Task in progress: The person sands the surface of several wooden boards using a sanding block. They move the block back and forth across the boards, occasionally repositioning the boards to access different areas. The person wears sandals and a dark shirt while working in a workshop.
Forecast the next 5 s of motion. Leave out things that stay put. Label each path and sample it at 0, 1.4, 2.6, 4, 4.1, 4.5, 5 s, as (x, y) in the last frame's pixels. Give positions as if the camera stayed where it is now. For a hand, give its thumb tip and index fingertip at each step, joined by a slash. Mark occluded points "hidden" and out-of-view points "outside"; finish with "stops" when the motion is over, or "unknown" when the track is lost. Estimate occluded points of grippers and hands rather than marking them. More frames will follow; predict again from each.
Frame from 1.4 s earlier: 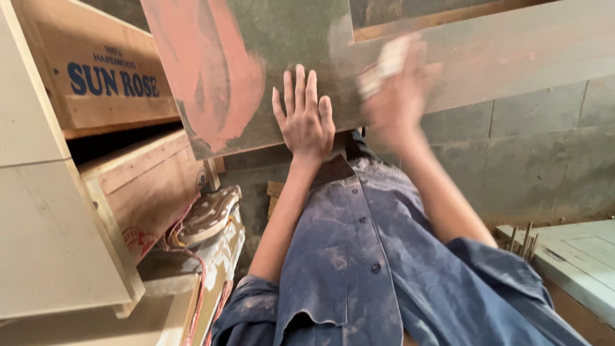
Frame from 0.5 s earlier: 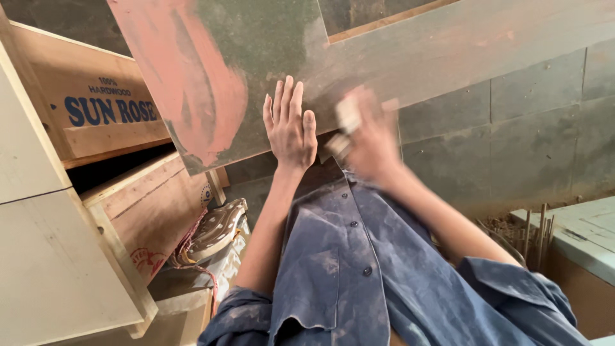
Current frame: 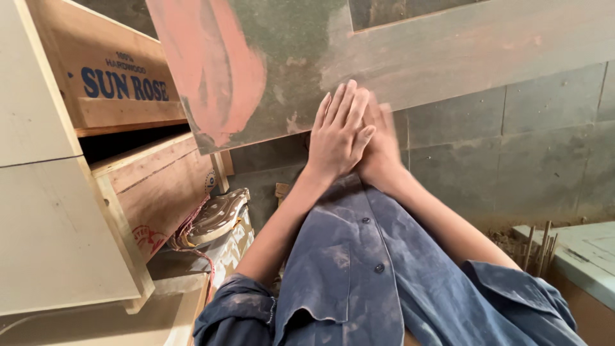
small dark sandpaper piece: (357, 104) outside (237, 144) (222, 147) (219, 148) (230, 125) (232, 145)
left hand: (363, 123)/(353, 90) outside (271, 151)/(249, 126) (242, 154)/(224, 126) (245, 153)/(226, 123) (261, 145)/(234, 102) (261, 140)/(228, 118)
right hand: (352, 138)/(363, 93) (388, 89)/(403, 63) (430, 56)/(448, 22) (426, 47)/(445, 13) (427, 47)/(446, 13) (428, 49)/(447, 14) (427, 57)/(446, 25)

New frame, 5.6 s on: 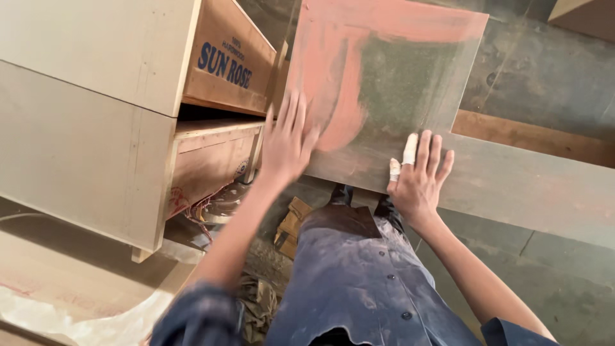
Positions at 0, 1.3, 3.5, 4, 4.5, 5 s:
small dark sandpaper piece: (290, 117) hidden (320, 85) (333, 61) (342, 54) (337, 41)
right hand: (395, 163)/(416, 138) (391, 175)/(411, 149) (379, 170)/(400, 143) (380, 167)/(402, 140) stops

